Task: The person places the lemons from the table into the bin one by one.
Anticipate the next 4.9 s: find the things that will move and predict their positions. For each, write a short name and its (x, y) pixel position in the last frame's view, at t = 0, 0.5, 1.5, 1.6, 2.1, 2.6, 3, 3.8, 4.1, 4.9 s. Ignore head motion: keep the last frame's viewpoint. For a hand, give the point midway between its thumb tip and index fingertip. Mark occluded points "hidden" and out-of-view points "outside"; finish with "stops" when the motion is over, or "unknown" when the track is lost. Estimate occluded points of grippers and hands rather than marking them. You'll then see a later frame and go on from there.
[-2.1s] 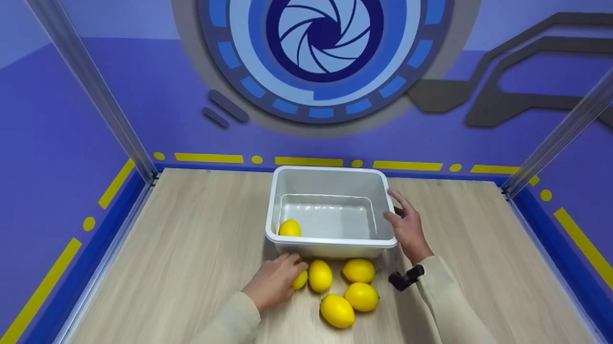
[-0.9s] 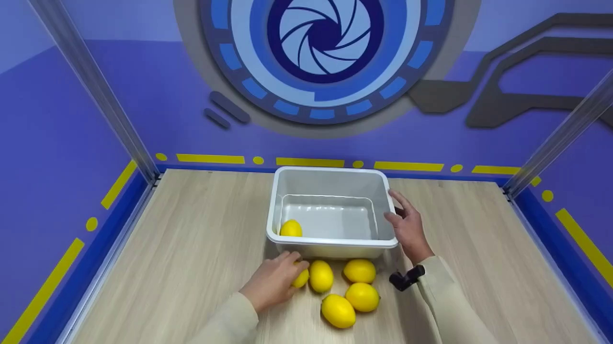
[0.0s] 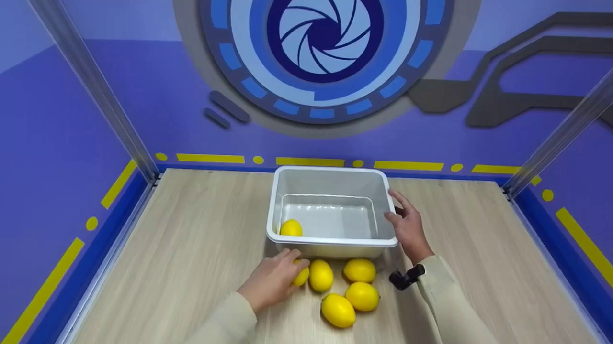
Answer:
yellow lemon: (300, 275) (301, 274) (301, 272) (301, 272) (301, 271) (300, 270) (301, 268) (302, 265) (301, 261) (300, 253)
left hand: (307, 278) (308, 277) (308, 275) (307, 275) (307, 274) (307, 273) (308, 272) (309, 269) (309, 265) (307, 256)

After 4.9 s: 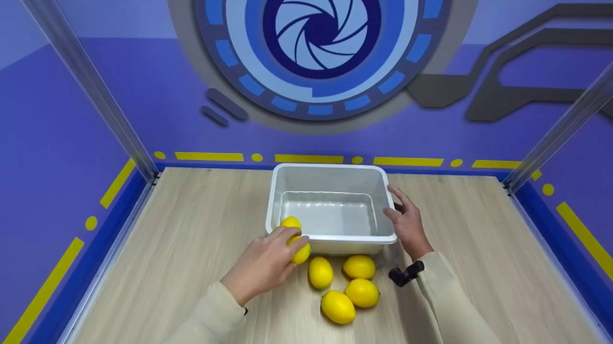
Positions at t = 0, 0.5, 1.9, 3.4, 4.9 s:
yellow lemon: (299, 250) (298, 245) (300, 232) (297, 221) (296, 222)
left hand: (306, 253) (307, 250) (308, 238) (308, 227) (304, 227)

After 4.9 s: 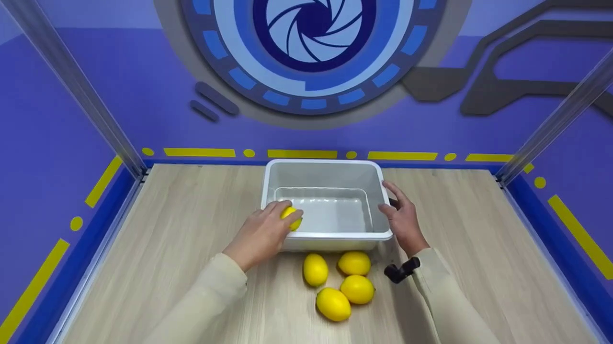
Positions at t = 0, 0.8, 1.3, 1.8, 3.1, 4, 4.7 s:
yellow lemon: (290, 219) (347, 208) stops
left hand: (298, 225) (298, 232) (303, 236) (311, 243) (327, 272) (327, 277) (326, 280)

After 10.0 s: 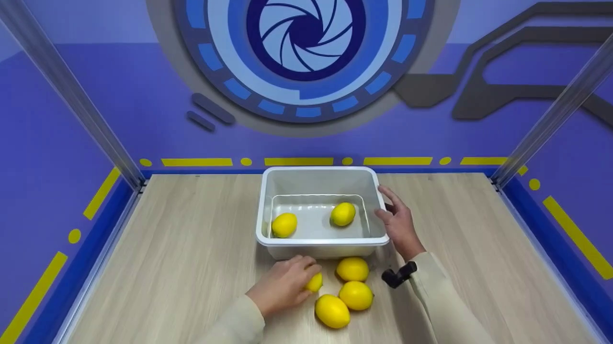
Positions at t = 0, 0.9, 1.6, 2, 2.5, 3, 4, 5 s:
yellow lemon: (310, 280) (313, 276) (314, 273) (315, 271) (315, 269) (318, 267) (320, 260) (317, 251)
left hand: (319, 282) (322, 279) (322, 277) (322, 275) (324, 272) (327, 271) (328, 265) (327, 256)

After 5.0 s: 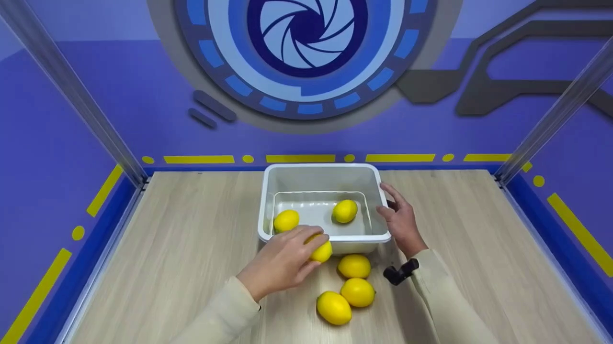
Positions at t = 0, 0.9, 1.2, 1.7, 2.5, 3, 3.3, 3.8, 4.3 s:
yellow lemon: (319, 248) (318, 241) (317, 237) (316, 233) (315, 226) (314, 224) stops
left hand: (328, 253) (326, 245) (326, 242) (326, 237) (325, 230) (325, 227) stops

